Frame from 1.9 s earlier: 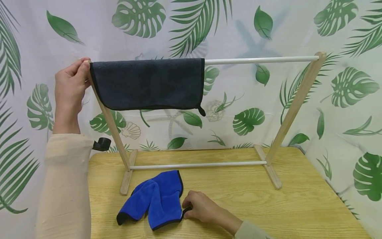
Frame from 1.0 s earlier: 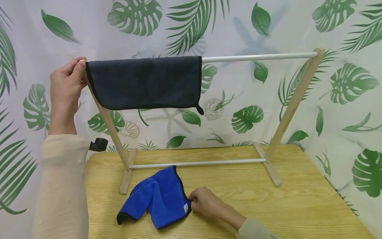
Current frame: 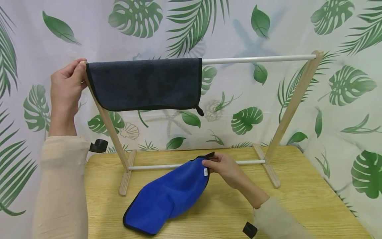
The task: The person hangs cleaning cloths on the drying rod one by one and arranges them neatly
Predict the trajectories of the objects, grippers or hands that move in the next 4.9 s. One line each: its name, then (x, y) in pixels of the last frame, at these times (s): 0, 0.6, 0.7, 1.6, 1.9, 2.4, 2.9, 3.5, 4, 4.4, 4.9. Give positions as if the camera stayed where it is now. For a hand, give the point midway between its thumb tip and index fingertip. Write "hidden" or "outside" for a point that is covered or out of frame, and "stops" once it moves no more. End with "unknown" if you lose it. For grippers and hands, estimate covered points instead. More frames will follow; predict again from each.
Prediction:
blue cleaning cloth with black trim: (169, 193) (203, 184) (208, 181) (259, 134) (266, 122) (267, 103) (271, 99) (268, 102) stops
left hand: (102, 65) (102, 65) (102, 65) (102, 64) (102, 65) (102, 65) (102, 65) (102, 64) (94, 66) (105, 75) (167, 107)
right hand: (207, 159) (223, 139) (226, 136) (265, 81) (278, 61) (281, 39) (281, 47) (282, 52) stops

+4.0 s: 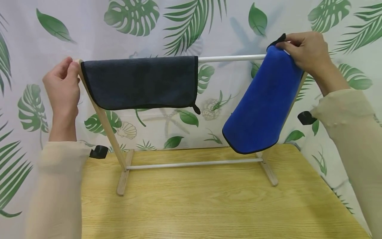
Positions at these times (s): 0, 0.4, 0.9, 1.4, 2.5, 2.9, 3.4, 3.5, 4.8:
blue cleaning cloth with black trim: (264, 103) (263, 101) (263, 103) (263, 102) (263, 104) (264, 104) (265, 105) (265, 105) (244, 103)
left hand: (90, 65) (101, 74) (165, 106) (203, 125) (224, 132) (230, 132) (231, 125) (231, 123) (211, 94)

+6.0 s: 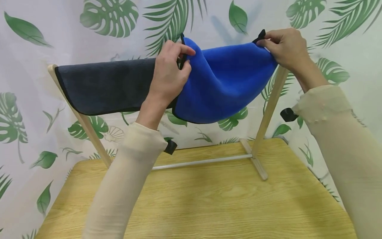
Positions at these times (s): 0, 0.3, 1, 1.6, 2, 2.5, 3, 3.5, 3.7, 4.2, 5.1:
blue cleaning cloth with black trim: (221, 83) (221, 85) (222, 86) (228, 84) (227, 85) (231, 83) (233, 82) (235, 81) (234, 80) stops
right hand: (260, 49) (262, 48) (262, 55) (265, 50) (262, 56) (264, 51) (265, 56) (267, 52) (267, 57) (267, 51) (272, 58)

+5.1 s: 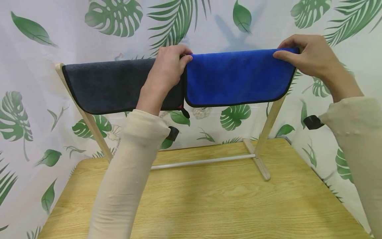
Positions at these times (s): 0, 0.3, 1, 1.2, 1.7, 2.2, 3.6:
right hand: (276, 58) (276, 58) (280, 57) (280, 60) (284, 58) (285, 58) (288, 54)

